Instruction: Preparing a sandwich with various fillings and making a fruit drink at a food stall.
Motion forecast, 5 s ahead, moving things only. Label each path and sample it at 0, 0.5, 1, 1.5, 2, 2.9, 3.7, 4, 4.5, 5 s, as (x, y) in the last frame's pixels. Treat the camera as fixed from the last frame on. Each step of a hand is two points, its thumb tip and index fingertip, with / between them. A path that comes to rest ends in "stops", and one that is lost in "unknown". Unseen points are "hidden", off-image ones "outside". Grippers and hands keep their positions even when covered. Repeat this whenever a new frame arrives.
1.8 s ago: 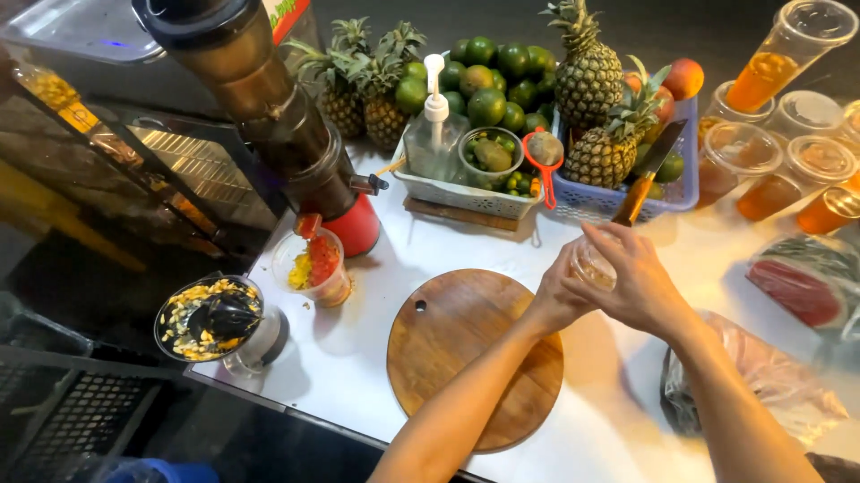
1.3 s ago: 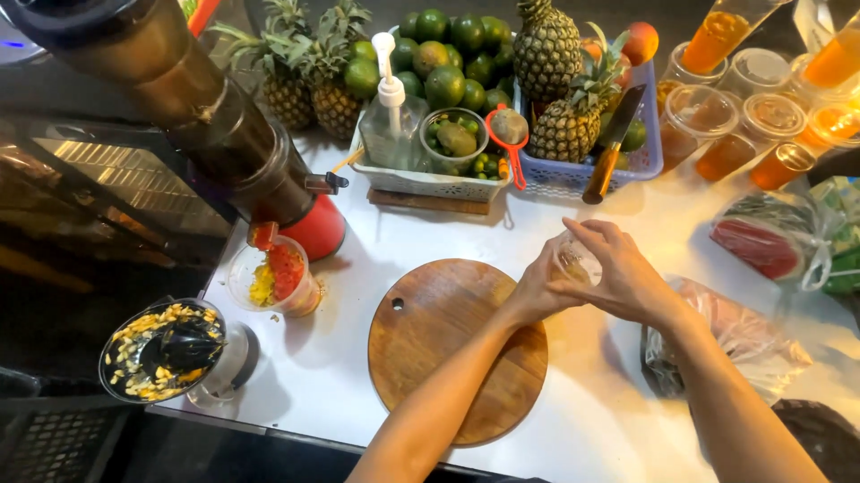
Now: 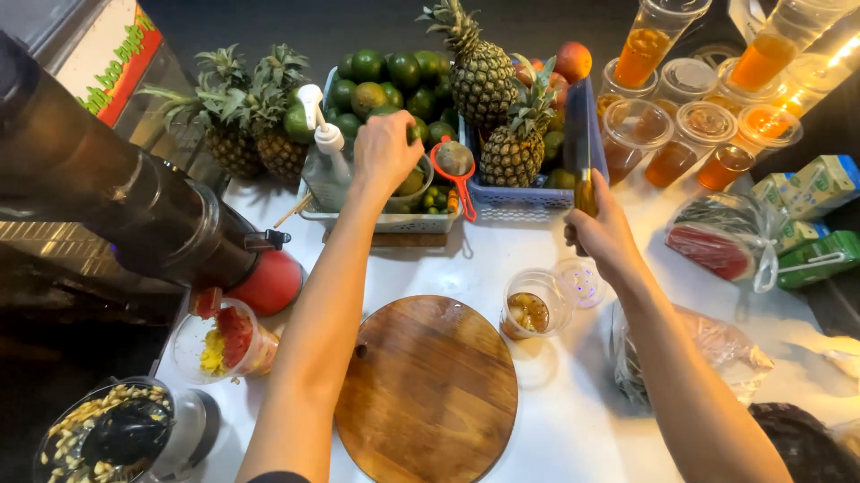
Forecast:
wooden-handled knife: (583, 158) (466, 324) (389, 322) (388, 322) (385, 318) (425, 361) (436, 355) stops
small green lime: hidden (395, 273) (375, 281) (369, 280) (374, 284) (365, 308) (558, 259) (593, 262) (599, 259) (544, 288)
small red strainer: (453, 160) (453, 160) (453, 160) (453, 160) (453, 160) (453, 160) (453, 160) (452, 150) (472, 145) (530, 298)
left hand: (418, 145)/(414, 136) (390, 282)/(386, 262) (366, 296)/(361, 283) (359, 293)/(355, 283) (362, 298)/(358, 287) (360, 322)/(354, 298) (508, 198)/(492, 208) (472, 189)/(462, 175) (464, 172)/(458, 190) (494, 315)/(500, 346)
right hand: (568, 216)/(591, 170) (471, 359)/(473, 308) (452, 383)/(440, 349) (456, 384)/(442, 352) (451, 382)/(437, 351) (457, 386)/(448, 355) (538, 263)/(559, 238) (579, 272)/(596, 246) (588, 273)/(603, 243) (547, 295)/(546, 274)

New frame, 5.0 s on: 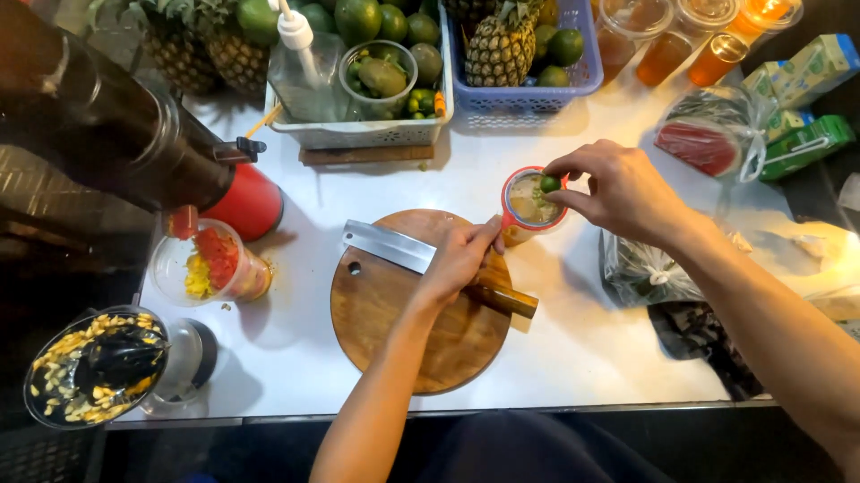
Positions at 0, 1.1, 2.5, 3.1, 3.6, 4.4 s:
clear plastic cup with amber drink: (524, 221) (524, 221) (524, 221) (524, 221) (546, 217) (492, 183)
small red strainer: (533, 199) (529, 200) (532, 198) (537, 199) (543, 196) (446, 201)
left hand: (496, 220)/(502, 250) (500, 218)/(508, 246) (497, 218)/(512, 243) (502, 219)/(505, 253) (515, 220)/(525, 250) (410, 242)/(433, 276)
right hand: (553, 191)/(552, 169) (530, 184)/(556, 184) (545, 179)/(544, 169) (583, 186)/(574, 192) (528, 248)/(531, 210) (481, 217)/(484, 160)

